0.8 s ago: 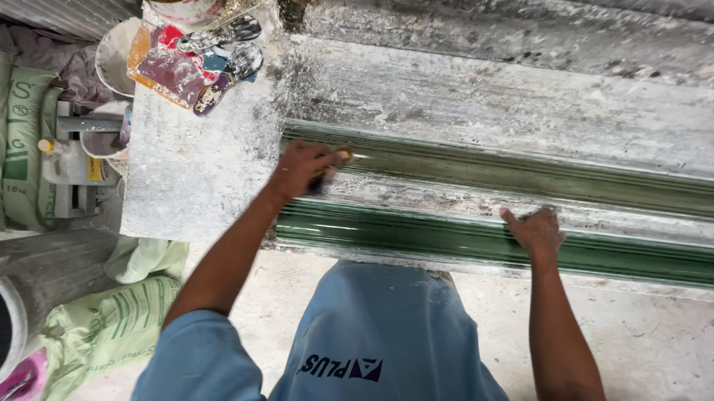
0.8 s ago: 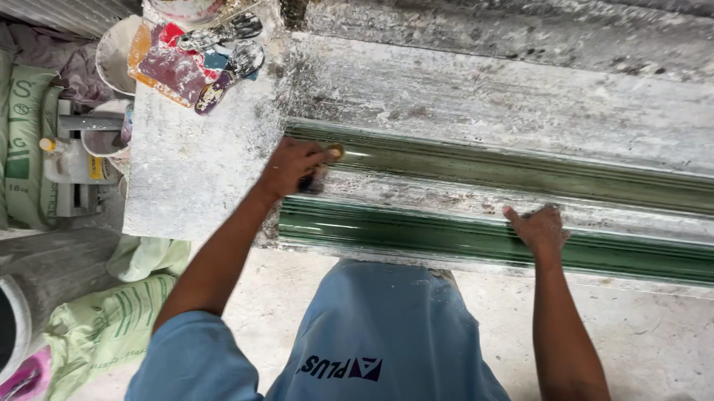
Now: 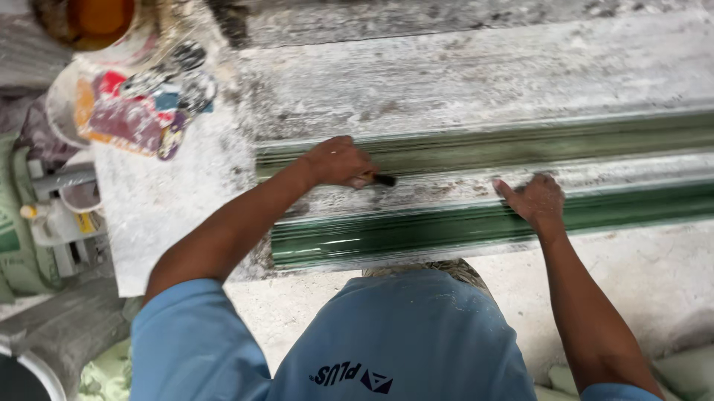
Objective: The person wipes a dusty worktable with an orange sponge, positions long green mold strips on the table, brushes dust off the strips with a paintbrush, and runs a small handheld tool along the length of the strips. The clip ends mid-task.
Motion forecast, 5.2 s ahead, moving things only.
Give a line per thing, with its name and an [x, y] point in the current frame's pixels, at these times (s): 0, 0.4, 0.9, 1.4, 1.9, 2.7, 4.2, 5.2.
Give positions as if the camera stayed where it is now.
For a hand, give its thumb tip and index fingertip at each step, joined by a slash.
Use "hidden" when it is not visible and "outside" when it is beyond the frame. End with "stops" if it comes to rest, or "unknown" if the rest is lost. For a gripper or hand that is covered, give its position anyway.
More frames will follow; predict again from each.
paintbrush with black-tipped wooden handle: [370, 177] [513, 160] [638, 140] outside outside outside outside [512, 126]
left hand: [359, 187]/[369, 175] [500, 172]/[515, 157] [631, 153]/[642, 131] outside outside outside outside [505, 132]/[513, 108]
right hand: [491, 182]/[537, 182] [497, 187]/[519, 183] [642, 215]/[641, 203] outside outside outside outside [555, 170]/[563, 170]

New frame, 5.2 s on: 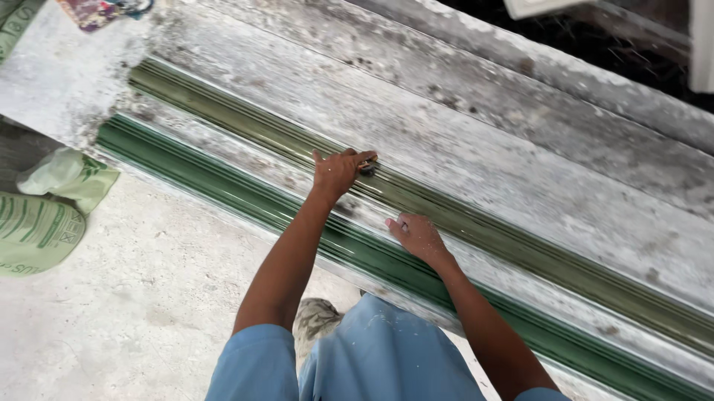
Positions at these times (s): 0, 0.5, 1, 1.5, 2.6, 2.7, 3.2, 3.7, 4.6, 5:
paintbrush with black-tipped wooden handle: [366, 165] [253, 116] [178, 88] [184, 81] [484, 199] [505, 208] [639, 279] outside outside outside
left hand: [358, 166]/[372, 151] [244, 117]/[262, 105] [179, 91]/[193, 75] [192, 90]/[195, 81] [488, 214]/[491, 199] [511, 223]/[511, 210] [649, 296]/[639, 281] outside outside outside
right hand: [388, 223]/[402, 233] [325, 201]/[343, 210] [357, 210]/[392, 229] [361, 214]/[394, 234] [540, 376]/[549, 371] [547, 380]/[553, 372] outside outside outside outside

